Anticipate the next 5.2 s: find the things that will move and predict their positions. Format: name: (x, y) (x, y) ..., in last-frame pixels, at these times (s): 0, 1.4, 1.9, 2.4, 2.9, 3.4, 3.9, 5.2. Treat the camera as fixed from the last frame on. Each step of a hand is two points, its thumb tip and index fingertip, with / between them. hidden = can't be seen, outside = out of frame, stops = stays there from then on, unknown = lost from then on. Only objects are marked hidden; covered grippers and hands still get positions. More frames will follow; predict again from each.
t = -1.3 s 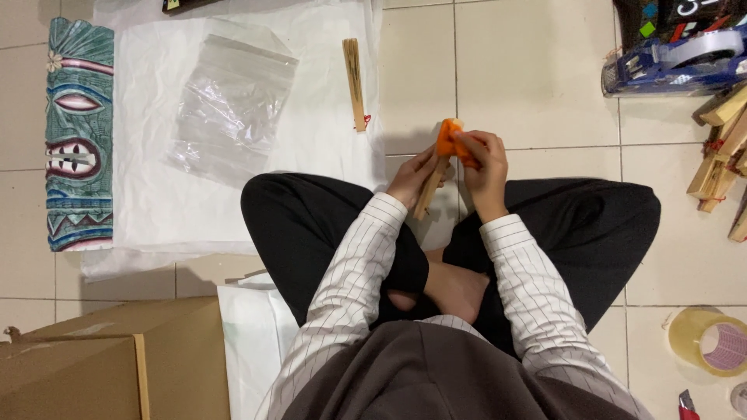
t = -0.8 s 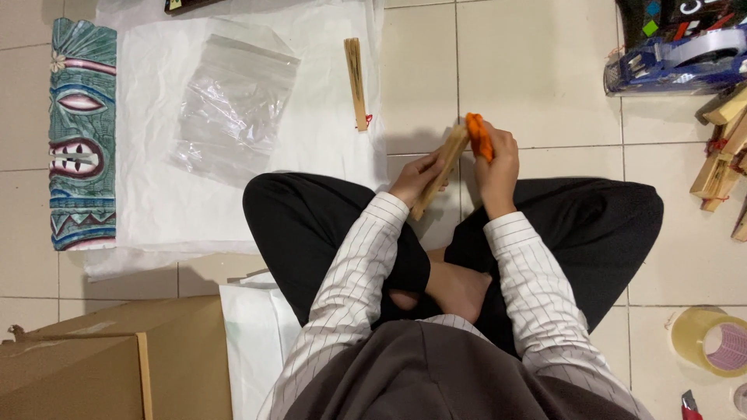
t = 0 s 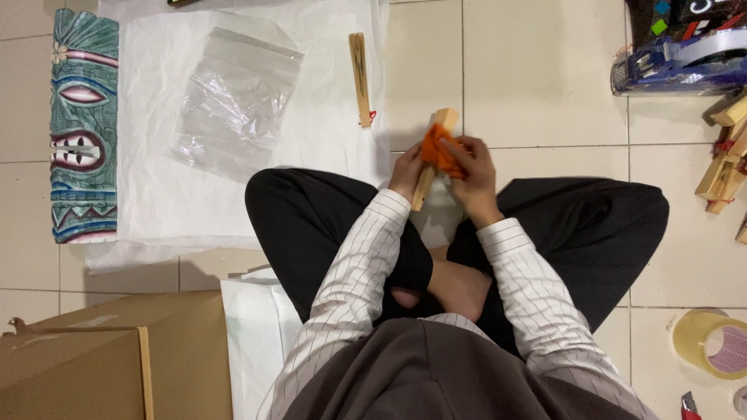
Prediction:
orange cloth: (441, 150) (432, 164) (475, 144) (502, 128) (480, 131) (485, 136) (477, 142) (454, 154)
folded wooden fan: (432, 160) (410, 148) (441, 160) (441, 161) (444, 169) (389, 111) (358, 104) (332, 74)
left hand: (430, 145)/(432, 136) (406, 132)/(403, 127) (450, 154)/(444, 135) (451, 154)/(443, 137) (458, 169)/(448, 149) (398, 121)/(370, 97) (368, 120)/(347, 101) (352, 82)/(317, 67)
right hand: (454, 162)/(442, 142) (440, 178)/(429, 153) (470, 144)/(480, 127) (499, 132)/(505, 125) (485, 138)/(485, 125) (481, 138)/(488, 126) (473, 144)/(479, 131) (447, 159)/(455, 142)

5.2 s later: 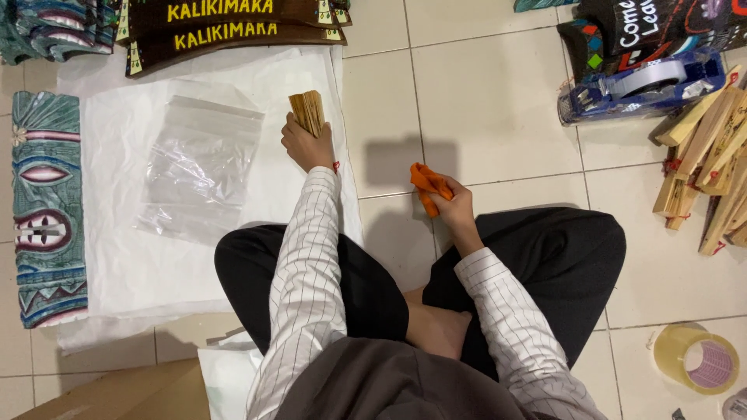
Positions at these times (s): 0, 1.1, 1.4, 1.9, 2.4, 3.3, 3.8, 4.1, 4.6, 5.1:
orange cloth: (428, 186) (427, 184) (427, 183) (497, 164) (696, 156) (680, 129) (703, 153) (573, 171) (457, 200) (460, 204)
folded wooden fan: (303, 123) (301, 120) (303, 121) (314, 134) stops
folded wooden fan: (693, 117) (693, 117) (693, 117) (693, 117) (693, 117) (692, 113) (719, 118) (576, 88) (415, 167) (413, 165)
left hand: (324, 125)/(289, 114) (322, 131)/(284, 116) (333, 124)/(284, 112) (427, 199)/(425, 193) (431, 209)/(431, 212) (432, 209)/(433, 216) (436, 208)/(436, 216) (442, 195)/(442, 191) (429, 179)/(411, 168) (433, 179)/(419, 163)
right hand: (422, 191)/(428, 174) (424, 189)/(429, 174) (424, 186)/(427, 173) (503, 156)/(506, 146) (685, 130)/(704, 150) (673, 123)/(691, 139) (700, 128)/(710, 157) (565, 153)/(571, 160) (432, 204)/(442, 195) (439, 200)/(446, 200)

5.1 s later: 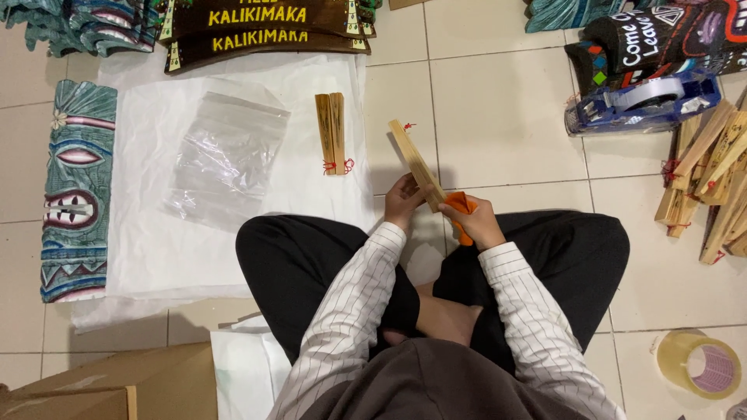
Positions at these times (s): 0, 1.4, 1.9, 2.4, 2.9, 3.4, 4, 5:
orange cloth: (460, 211) (500, 186) (500, 176) (501, 178) (470, 197) (429, 214) (431, 216) (440, 220)
folded wooden fan: (417, 166) (435, 176) (449, 187) (437, 172) (435, 180) stops
left hand: (435, 185)/(422, 171) (376, 172)/(404, 164) (423, 195)/(424, 189) (423, 196)/(419, 180) (407, 176)/(424, 180) (402, 176)/(425, 178) (413, 179)/(425, 179) (424, 187)/(426, 183)
right hand: (439, 207)/(447, 208) (468, 188)/(481, 164) (468, 183)/(483, 153) (499, 165)/(507, 162) (460, 176)/(455, 192) (419, 214)/(420, 205) (424, 218)/(421, 209) (425, 226)/(427, 216)

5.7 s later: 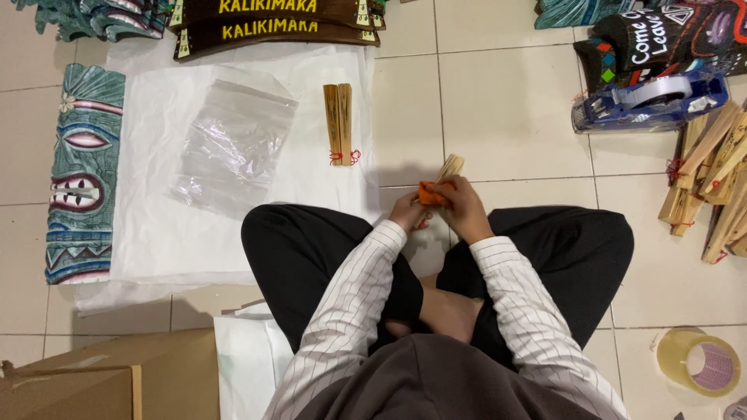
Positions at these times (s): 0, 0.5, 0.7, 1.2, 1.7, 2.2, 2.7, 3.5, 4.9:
orange cloth: (433, 194) (458, 176) (483, 166) (468, 173) (468, 174) (448, 179) (453, 179) (492, 169) (423, 185)
folded wooden fan: (442, 181) (435, 191) (439, 188) (438, 192) (440, 189) (437, 175) (436, 173) (421, 157) (409, 157)
left hand: (432, 202)/(427, 195) (426, 194)/(424, 194) (427, 197)/(424, 198) (428, 199)/(424, 199) (427, 200)/(424, 199) (417, 187)/(422, 185) (419, 186)/(424, 181) (417, 176)/(412, 169) (403, 174)/(401, 165)
right hand: (444, 206)/(430, 188) (471, 185)/(455, 169) (483, 173)/(483, 156) (481, 183)/(465, 165) (481, 186)/(467, 165) (459, 185)/(442, 170) (464, 190)/(447, 168) (473, 181)/(503, 160) (438, 195)/(421, 184)

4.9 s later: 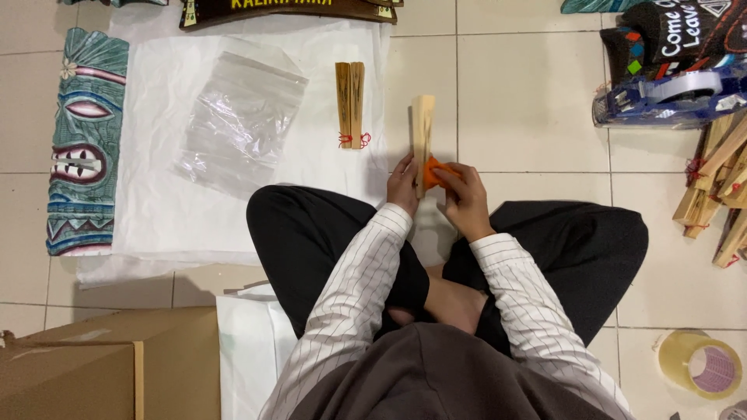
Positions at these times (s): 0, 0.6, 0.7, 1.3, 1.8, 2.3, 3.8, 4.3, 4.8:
orange cloth: (435, 173) (421, 190) (418, 199) (479, 174) (486, 176) (501, 148) (430, 191) (429, 200) (429, 202)
folded wooden fan: (421, 144) (411, 141) (408, 140) (464, 156) (467, 177) (450, 166) (422, 158) (414, 155) (402, 152)
left hand: (414, 160)/(412, 151) (407, 157)/(405, 150) (403, 156)/(401, 149) (456, 183)/(447, 157) (458, 185)/(457, 176) (443, 171)/(442, 172) (416, 157)/(415, 159) (409, 154)/(419, 159) (397, 154)/(405, 151)
right hand: (451, 184)/(433, 172) (436, 202)/(416, 192) (437, 206)/(419, 198) (499, 147)/(484, 144) (482, 151)/(483, 159) (496, 150)/(505, 133) (438, 203)/(418, 188) (434, 202)/(425, 200) (429, 206)/(421, 199)

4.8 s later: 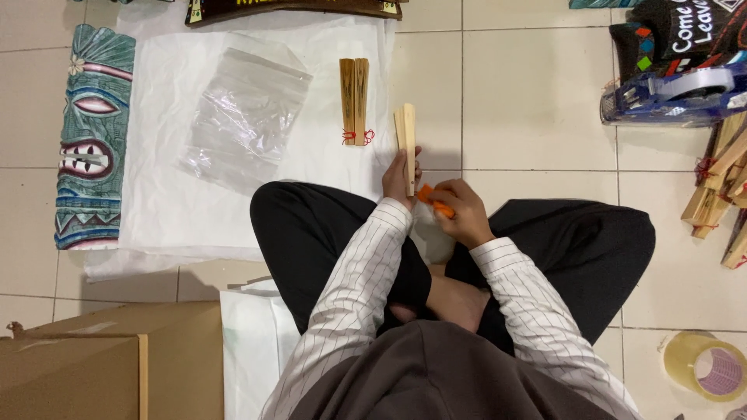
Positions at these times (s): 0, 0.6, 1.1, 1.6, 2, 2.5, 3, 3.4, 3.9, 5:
orange cloth: (435, 201) (462, 161) (424, 207) (446, 173) (496, 147) (516, 147) (494, 166) (497, 173) (495, 174) (486, 146)
folded wooden fan: (409, 149) (445, 164) (411, 150) (441, 160) (453, 165) (455, 165) (463, 159) (471, 166) (467, 174) (444, 166)
left hand: (403, 152)/(411, 149) (443, 164)/(439, 158) (408, 153)/(415, 149) (432, 159)/(434, 161) (447, 166)/(447, 168) (448, 166)/(449, 164) (456, 174)/(452, 159) (464, 181)/(460, 168) (461, 173)/(465, 174) (441, 165)/(440, 165)
right hand: (436, 204)/(428, 198) (470, 175)/(462, 155) (443, 208)/(418, 212) (460, 183)/(434, 177) (506, 160)/(488, 144) (520, 165)/(519, 137) (527, 141)/(504, 137) (501, 140)/(495, 145) (500, 137)/(491, 146) (488, 150)/(489, 136)

